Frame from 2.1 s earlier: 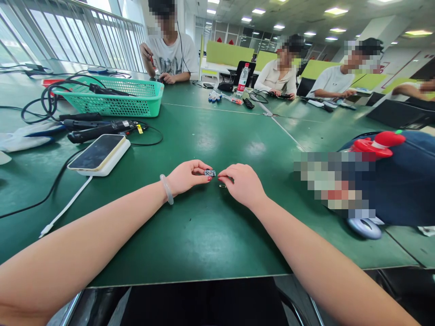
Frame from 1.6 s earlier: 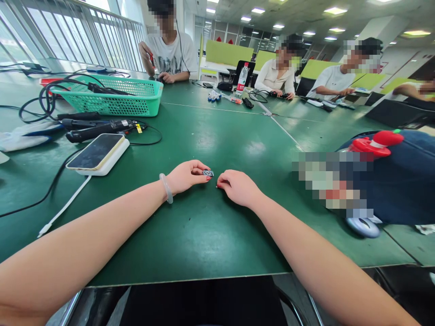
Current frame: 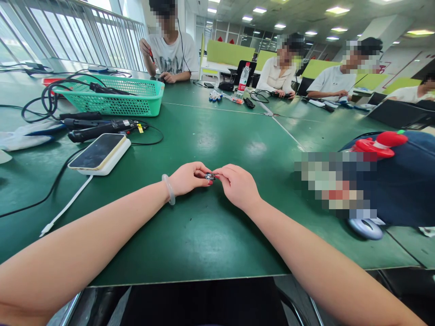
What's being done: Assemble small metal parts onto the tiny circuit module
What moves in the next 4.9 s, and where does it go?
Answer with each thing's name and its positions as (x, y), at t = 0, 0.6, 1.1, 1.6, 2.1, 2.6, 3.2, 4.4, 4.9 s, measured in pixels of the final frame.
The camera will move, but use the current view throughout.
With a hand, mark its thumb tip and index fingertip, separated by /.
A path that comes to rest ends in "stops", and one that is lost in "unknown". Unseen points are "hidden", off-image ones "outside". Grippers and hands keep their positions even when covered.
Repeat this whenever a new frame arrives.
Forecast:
tiny blue circuit module: (210, 177) (211, 176) hidden hidden hidden hidden (199, 168) (212, 178) (212, 177)
left hand: (212, 185)/(210, 176) (217, 176)/(219, 173) (154, 155)/(157, 152) (149, 154)/(142, 156) (166, 152)/(170, 151) (204, 169)/(208, 168) (200, 169)/(207, 169) (211, 184)/(220, 172) (213, 184)/(221, 170)
right hand: (218, 175)/(212, 175) (210, 180)/(214, 180) (222, 172)/(220, 171) (229, 169)/(225, 164) (224, 173)/(220, 169) (214, 184)/(210, 180) (218, 182)/(215, 185) (217, 180)/(220, 172) (216, 180)/(220, 171)

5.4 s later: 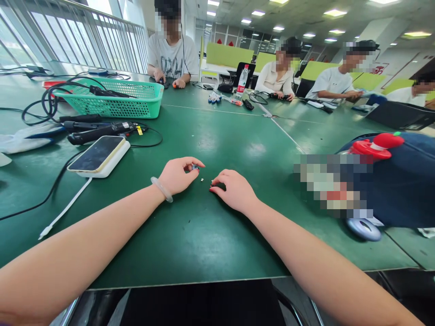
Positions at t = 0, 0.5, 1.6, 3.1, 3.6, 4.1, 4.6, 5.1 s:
tiny blue circuit module: (194, 167) (201, 173) (207, 178) (208, 172) (211, 177) (209, 175) (203, 170) (202, 170)
left hand: (200, 170)/(203, 167) (197, 176)/(205, 169) (208, 183)/(211, 175) (209, 178)/(206, 171) (213, 183)/(206, 177) (211, 178)/(206, 174) (204, 175)/(201, 171) (204, 175)/(200, 172)
right hand: (212, 187)/(212, 187) (214, 184)/(213, 188) (212, 180)/(212, 183) (216, 180)/(214, 177) (218, 178)/(208, 173) (217, 179)/(209, 164) (206, 187)/(205, 185) (205, 186)/(210, 190)

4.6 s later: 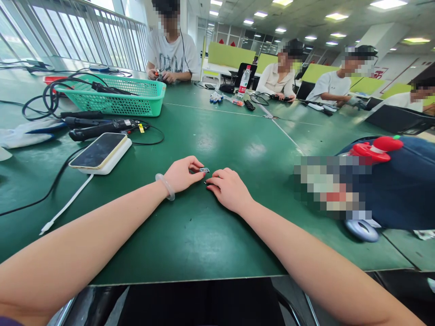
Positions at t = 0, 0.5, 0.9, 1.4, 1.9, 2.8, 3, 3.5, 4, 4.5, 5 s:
tiny blue circuit module: (205, 169) (204, 170) (203, 171) (204, 171) (204, 171) (212, 184) (212, 184) (212, 183) (208, 176) stops
small metal part: (205, 182) (206, 186) (207, 190) (217, 202) (217, 203) hidden hidden hidden hidden hidden hidden
left hand: (206, 174)/(203, 170) (206, 174)/(202, 171) (206, 175)/(202, 171) (206, 175)/(203, 171) (207, 175)/(203, 172) (214, 190)/(212, 184) (214, 190)/(213, 184) (213, 189)/(211, 183) (210, 181)/(207, 176) stops
right hand: (208, 186)/(207, 184) (207, 186)/(211, 189) (210, 188)/(211, 189) (213, 190)/(212, 191) (220, 203)/(220, 203) (217, 183)/(216, 185) (217, 182)/(217, 183) (220, 178)/(219, 181) (219, 182)/(218, 186) (223, 183)/(223, 188) (221, 185)/(219, 189)

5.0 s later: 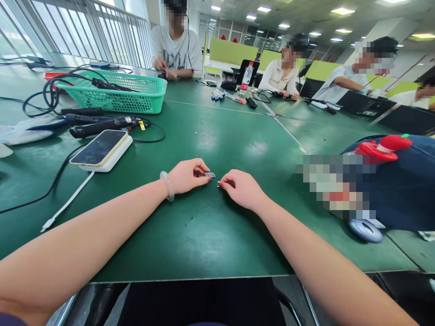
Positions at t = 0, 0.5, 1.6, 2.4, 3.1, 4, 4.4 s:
left hand: (211, 180)/(209, 175) (212, 183)/(209, 176) (212, 186)/(211, 179) (214, 189)/(212, 181) (216, 180)/(216, 175) (145, 155)/(151, 153) (153, 146)/(156, 146)
right hand: (223, 183)/(221, 187) (222, 182)/(221, 185) (229, 177)/(226, 182) (220, 179)/(216, 182) (211, 184)/(217, 182) (223, 177)/(221, 174) (225, 176)/(220, 170)

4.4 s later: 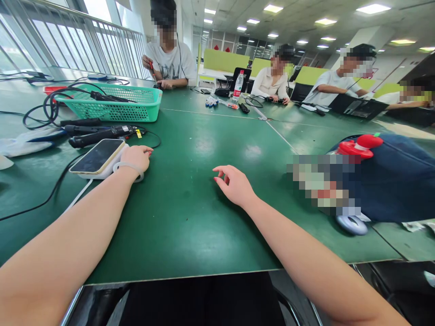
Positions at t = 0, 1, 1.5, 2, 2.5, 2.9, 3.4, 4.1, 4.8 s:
left hand: (149, 153)/(152, 153) (199, 175)/(203, 173) (201, 176)/(205, 177) (205, 179)/(209, 174) (210, 184)/(212, 177) (210, 184)/(212, 176) (207, 184)/(211, 174) (209, 183)/(213, 171) (205, 178)/(209, 177)
right hand: (217, 178)/(213, 173) (207, 192)/(203, 186) (212, 188)/(210, 186) (214, 180)/(213, 176) (212, 179)/(215, 172) (212, 178)/(214, 172) (212, 178)/(215, 170) (211, 179)/(212, 172) (210, 189)/(209, 192)

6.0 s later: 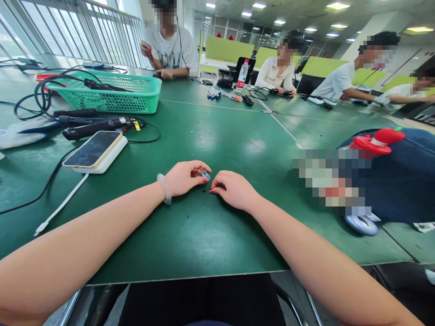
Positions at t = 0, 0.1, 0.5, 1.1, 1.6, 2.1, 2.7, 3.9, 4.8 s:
left hand: (208, 180)/(210, 173) (208, 180)/(210, 173) (208, 180)/(209, 174) (206, 184)/(205, 175) (210, 192)/(206, 181) (209, 187)/(204, 178) (206, 186)/(202, 177) (209, 192)/(206, 184) (206, 185)/(201, 177)
right hand: (212, 189)/(213, 193) (213, 186)/(213, 191) (218, 181)/(215, 185) (219, 193)/(221, 195) (214, 182)/(212, 186) (214, 183)/(212, 186) (212, 184)/(211, 187) (212, 184)/(209, 187) (212, 180)/(211, 183)

